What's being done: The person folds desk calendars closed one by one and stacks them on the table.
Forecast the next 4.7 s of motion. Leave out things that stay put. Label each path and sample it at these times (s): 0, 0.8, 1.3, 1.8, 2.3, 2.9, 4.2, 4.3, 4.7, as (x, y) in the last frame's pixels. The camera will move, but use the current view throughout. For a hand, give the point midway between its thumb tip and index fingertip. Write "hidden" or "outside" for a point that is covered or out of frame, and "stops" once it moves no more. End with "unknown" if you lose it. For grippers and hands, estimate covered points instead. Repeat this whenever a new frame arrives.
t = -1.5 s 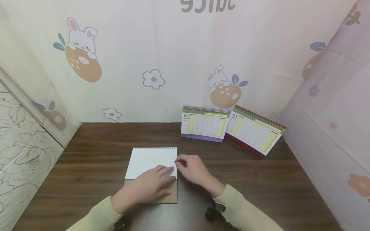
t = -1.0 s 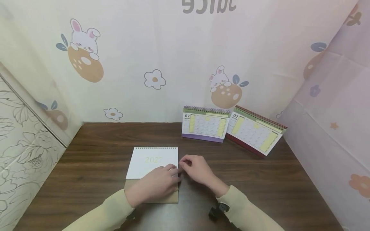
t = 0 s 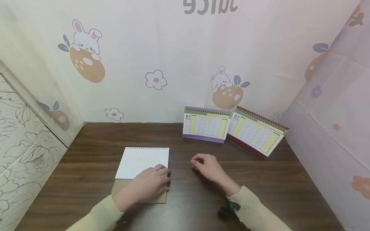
white desk calendar with brown base: (142, 173) (126, 171) (113, 170) (102, 170) (99, 169) stops
left hand: (173, 186) (158, 181) (145, 176) (134, 174) (129, 175) (142, 166) (178, 131) (180, 130) (181, 122)
right hand: (197, 163) (219, 155) (226, 150) (234, 141) (239, 134) (240, 130) (237, 126) stops

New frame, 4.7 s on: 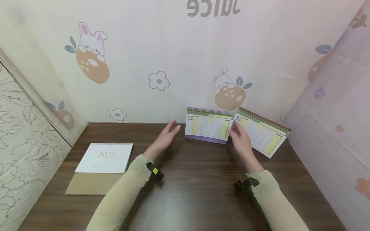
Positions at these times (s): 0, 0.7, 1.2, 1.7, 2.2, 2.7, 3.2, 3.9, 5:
purple desk calendar: (209, 125) (209, 125) (208, 125) (208, 126) (208, 126) (205, 127) (200, 130) (189, 138) (171, 150)
left hand: (184, 123) (187, 116) (191, 114) (195, 113) unknown

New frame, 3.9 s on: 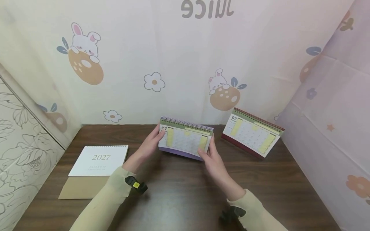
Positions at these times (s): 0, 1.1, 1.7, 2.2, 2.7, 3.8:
purple desk calendar: (185, 139) (167, 151) (162, 157) (159, 158) stops
left hand: (169, 124) (151, 130) (148, 133) (146, 134) (147, 132) (152, 129)
right hand: (211, 140) (191, 165) (184, 177) (183, 180) (188, 176) (192, 174)

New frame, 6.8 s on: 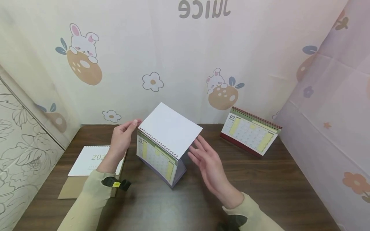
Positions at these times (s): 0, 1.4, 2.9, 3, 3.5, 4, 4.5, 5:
left hand: (143, 121) (137, 122) (121, 128) (119, 130) (117, 133) (121, 135) (126, 137) (130, 140)
right hand: (203, 142) (187, 143) (174, 164) (173, 166) (172, 171) (169, 174) (168, 178) (170, 180)

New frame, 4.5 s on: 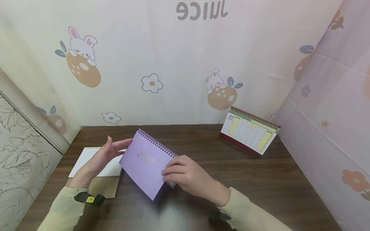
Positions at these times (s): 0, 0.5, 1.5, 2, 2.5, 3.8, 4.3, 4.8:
left hand: (126, 139) (130, 142) (135, 140) (136, 140) (140, 142) stops
right hand: (169, 180) (171, 181) (174, 184) (173, 183) (182, 168) (184, 161) (188, 162) (189, 159)

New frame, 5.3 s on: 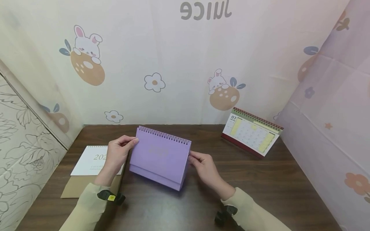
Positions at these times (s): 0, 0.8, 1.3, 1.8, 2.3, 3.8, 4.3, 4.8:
purple desk calendar: (160, 158) (160, 158) (160, 161) (160, 163) (163, 165) (166, 173) stops
left hand: (142, 139) (143, 138) (145, 140) (146, 143) (149, 148) (151, 160) (153, 161) (158, 167)
right hand: (192, 155) (194, 153) (195, 152) (193, 151) (194, 154) (194, 161) (193, 162) (186, 169)

